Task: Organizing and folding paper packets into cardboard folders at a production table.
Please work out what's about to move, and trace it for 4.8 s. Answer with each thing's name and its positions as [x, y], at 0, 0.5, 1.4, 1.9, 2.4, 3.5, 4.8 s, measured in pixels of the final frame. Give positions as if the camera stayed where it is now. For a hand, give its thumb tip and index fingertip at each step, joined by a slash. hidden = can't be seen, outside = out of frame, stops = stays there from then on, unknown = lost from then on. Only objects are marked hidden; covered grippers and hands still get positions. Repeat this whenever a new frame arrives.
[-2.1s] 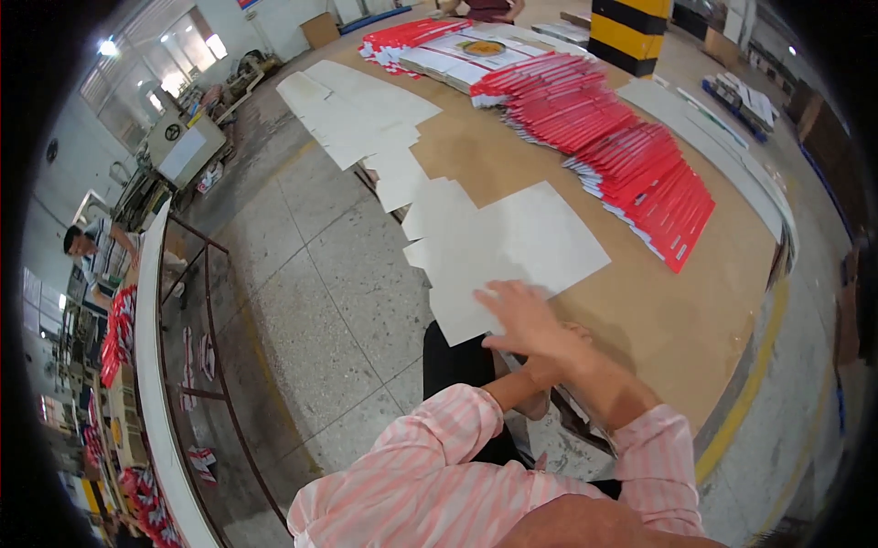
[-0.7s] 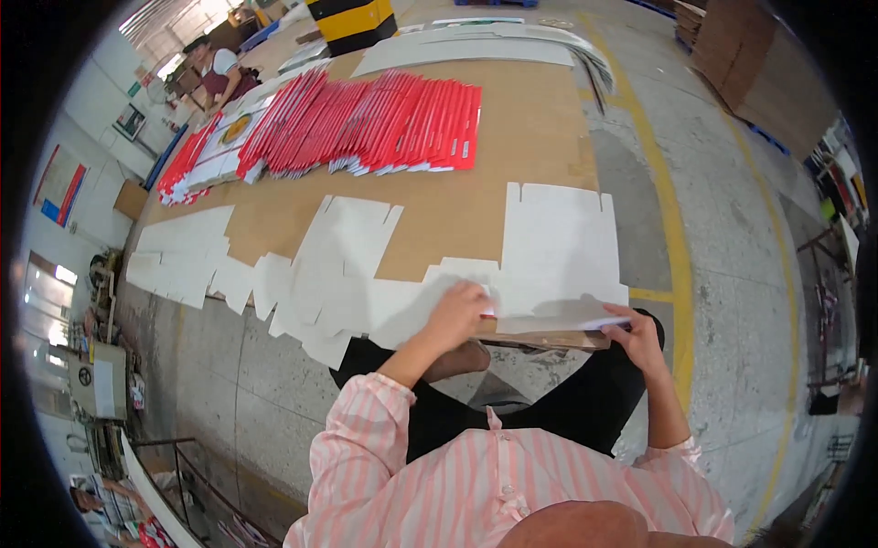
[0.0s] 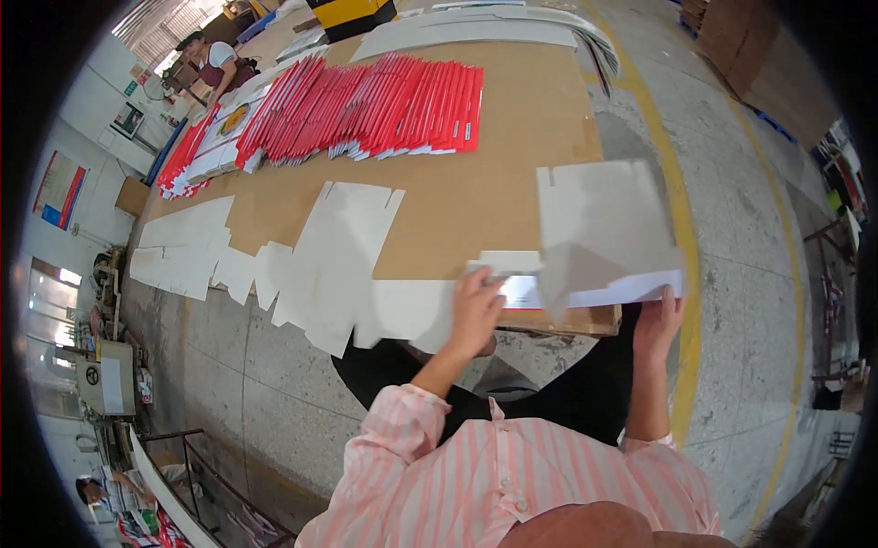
red and white printed carton: [583, 253] [530, 245] [543, 254] [545, 249] [540, 249] [587, 236] [471, 111]
red and white printed carton: [333, 260] [333, 260] [333, 260] [333, 260] [333, 260] [333, 260] [307, 268]
left hand: [502, 302]/[502, 285] [503, 350]/[506, 332] [417, 329]/[416, 295] [402, 300]/[394, 306] [471, 316]/[469, 291] [484, 297]/[482, 274] [462, 359]/[462, 344]
right hand: [654, 281]/[670, 267] [565, 299]/[553, 267] [585, 308]/[571, 275] [586, 305]/[572, 272] [550, 316]/[556, 280] [589, 318]/[583, 304] [360, 318]/[330, 306]

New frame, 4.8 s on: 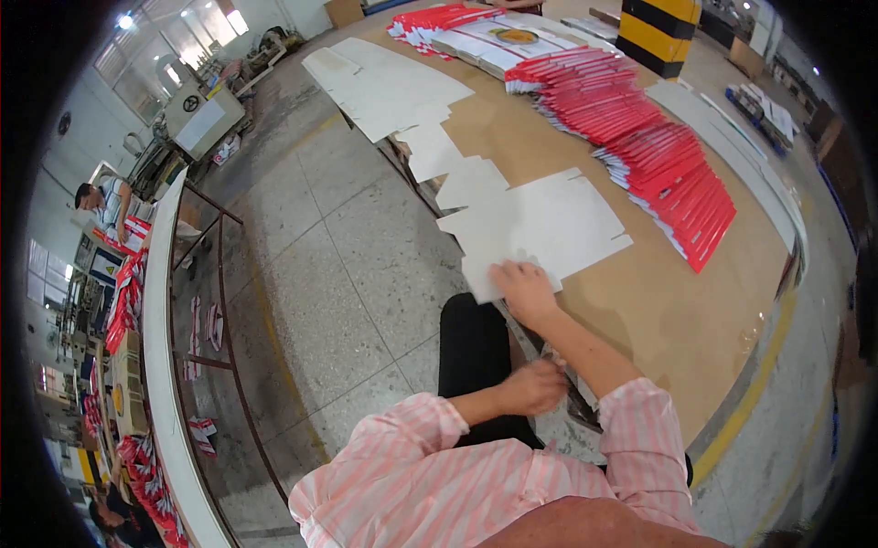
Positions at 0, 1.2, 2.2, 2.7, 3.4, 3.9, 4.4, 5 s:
red and white printed carton: [528, 226] [671, 379] [670, 369] stops
left hand: [555, 400]/[566, 390] [620, 387]/[628, 377] [588, 433]/[608, 419] [582, 327]/[590, 295] [525, 302]/[545, 280] [534, 284]/[541, 297] [588, 369]/[605, 351] [606, 363]/[626, 341]
right hand: [508, 295]/[497, 264] [673, 444]/[705, 429] [651, 420]/[668, 395] [647, 420]/[661, 395] [643, 425]/[658, 399] [649, 427]/[664, 398] [627, 418]/[646, 394] [623, 415]/[644, 394]

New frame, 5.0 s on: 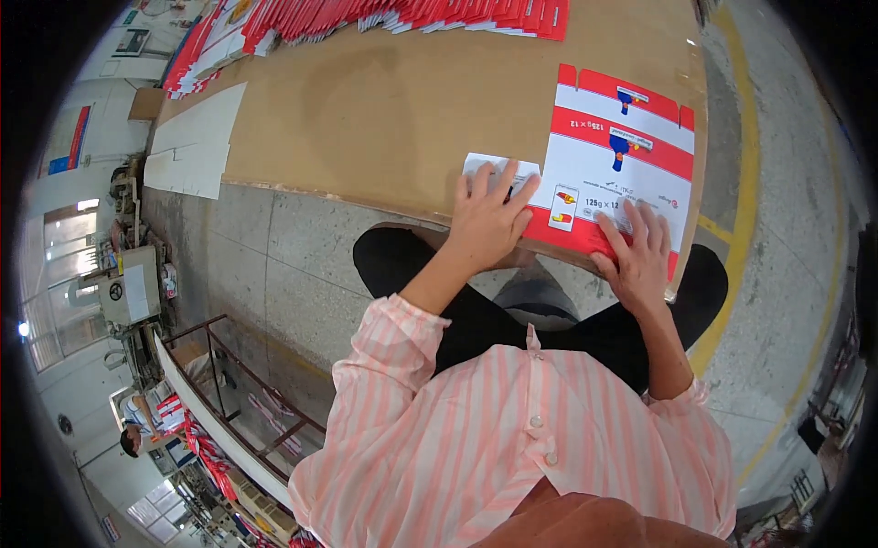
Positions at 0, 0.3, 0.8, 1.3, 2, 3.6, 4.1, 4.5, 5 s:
red and white printed carton: [606, 175] [606, 187] [626, 153] [550, 9] hidden hidden hidden hidden hidden
pile of folded red cartons: [418, 15] [418, 15] [418, 15] [418, 15] outside outside stops
left hand: [531, 215]/[534, 178] [528, 213]/[539, 188] [409, 161]/[395, 141] [402, 181]/[393, 163] [421, 187]/[412, 164] [419, 184]/[406, 164] [426, 153]/[420, 139] [421, 147]/[417, 133] [383, 174]/[370, 157]
right hand: [592, 256]/[603, 218] [566, 316]/[567, 297] [717, 201]/[711, 171] [556, 14]/[562, 3] outside [382, 7]/outside [501, 186]/[486, 150] [514, 226]/[502, 182] [542, 194]/[519, 156]

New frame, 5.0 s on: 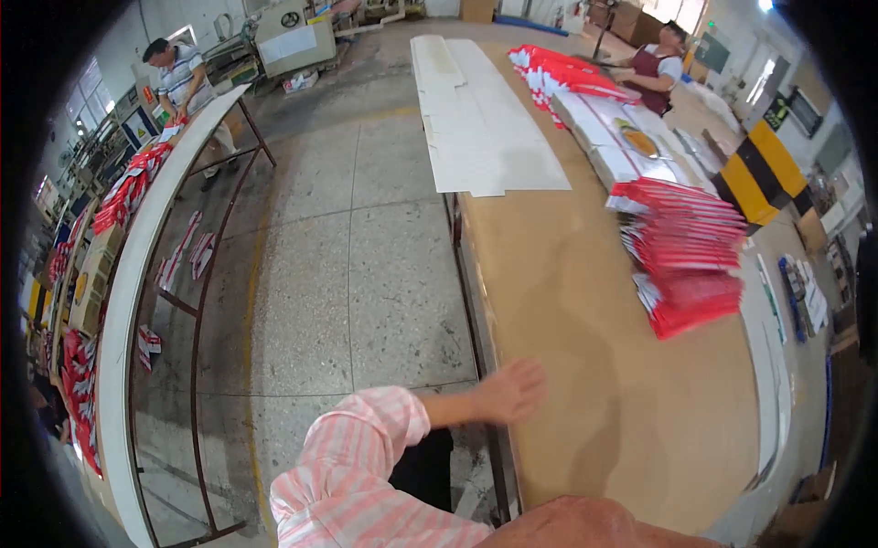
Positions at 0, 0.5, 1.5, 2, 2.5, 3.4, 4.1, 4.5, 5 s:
stack of flat white carton blanks: [487, 134] [487, 134] [481, 143] [481, 159] [489, 216] [541, 417] [565, 478] stops
red and white printed carton: hidden hidden hidden hidden hidden hidden hidden [538, 463] [578, 521]
left hand: [533, 407]/[544, 388] [539, 440]/[555, 419] [425, 107]/[420, 114] [426, 124]/[421, 123] [434, 173]/[431, 167] [441, 327]/[446, 326] [463, 479]/[474, 461] [466, 505]/[505, 493] outside/[534, 546]
right hand: [558, 517]/[583, 497] [585, 347]/[606, 322] [539, 196]/[554, 175] [545, 217]/[558, 193] [552, 330]/[573, 300] [609, 501]/[629, 485] unknown

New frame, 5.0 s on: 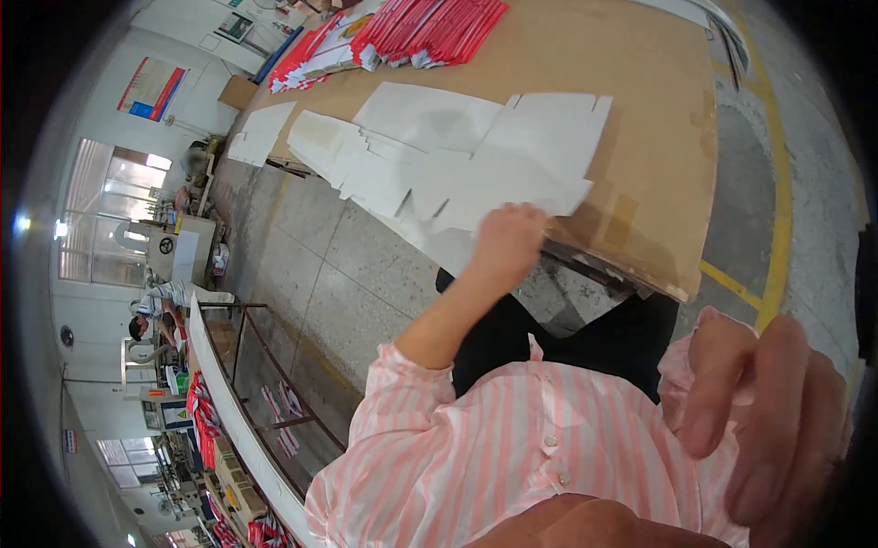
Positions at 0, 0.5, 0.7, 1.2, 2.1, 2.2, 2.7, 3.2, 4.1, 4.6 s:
red and white printed carton: [514, 171] [588, 201] [586, 203] [630, 206] [684, 199] [694, 193] [635, 174] [614, 187] [621, 179] [612, 177]
left hand: [531, 231]/[533, 227] [515, 230]/[527, 209] [470, 237]/[482, 212] [537, 216]/[534, 213] [595, 241]/[604, 223] [624, 266]/[635, 245] [601, 245]/[600, 209] [517, 218]/[506, 211] [472, 195]/[489, 206] [550, 240]/[555, 216]
right hand: outside [627, 298]/[631, 255] [628, 290]/[618, 254] [686, 309]/[679, 277] [730, 258]/[752, 252] [685, 236]/[716, 224] [658, 256]/[661, 223] [648, 259]/[641, 225] [657, 261]/[650, 224] [623, 266]/[633, 233]

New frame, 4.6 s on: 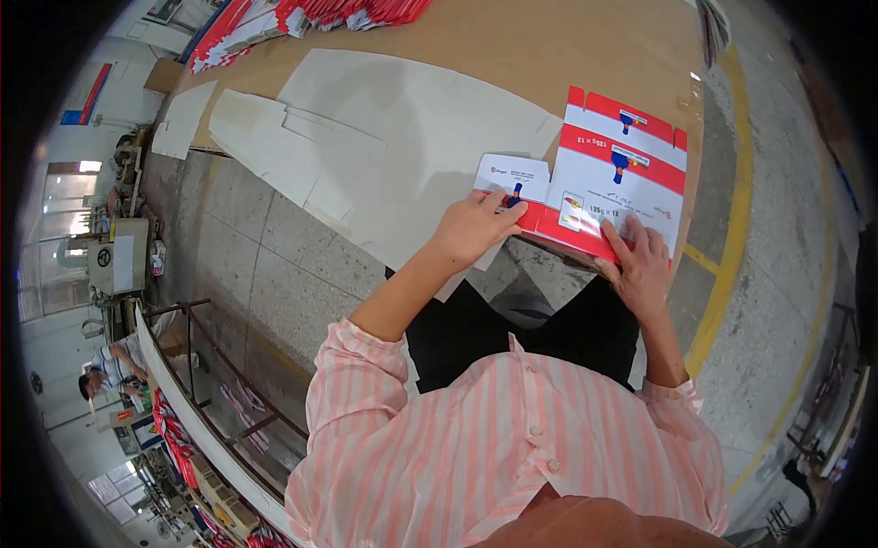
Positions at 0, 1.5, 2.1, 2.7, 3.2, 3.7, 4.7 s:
red and white printed carton: [606, 181] [671, 88] [516, 16] outside stops
red and white printed carton: hidden hidden hidden hidden [452, 177] [452, 156] [617, 172]
left hand: [517, 233]/[521, 206] [461, 68]/[461, 43] [412, 26]/[412, 21] [416, 24]/[418, 15] [379, 168]/[378, 155] [358, 231]/[329, 194] [560, 208]/[563, 187]
right hand: [597, 261]/[609, 225] [690, 174]/[676, 154] [597, 15]/[584, 3] [457, 5]/[471, 1] [479, 274]/[451, 247] [497, 229]/[472, 212] [648, 235]/[664, 204]

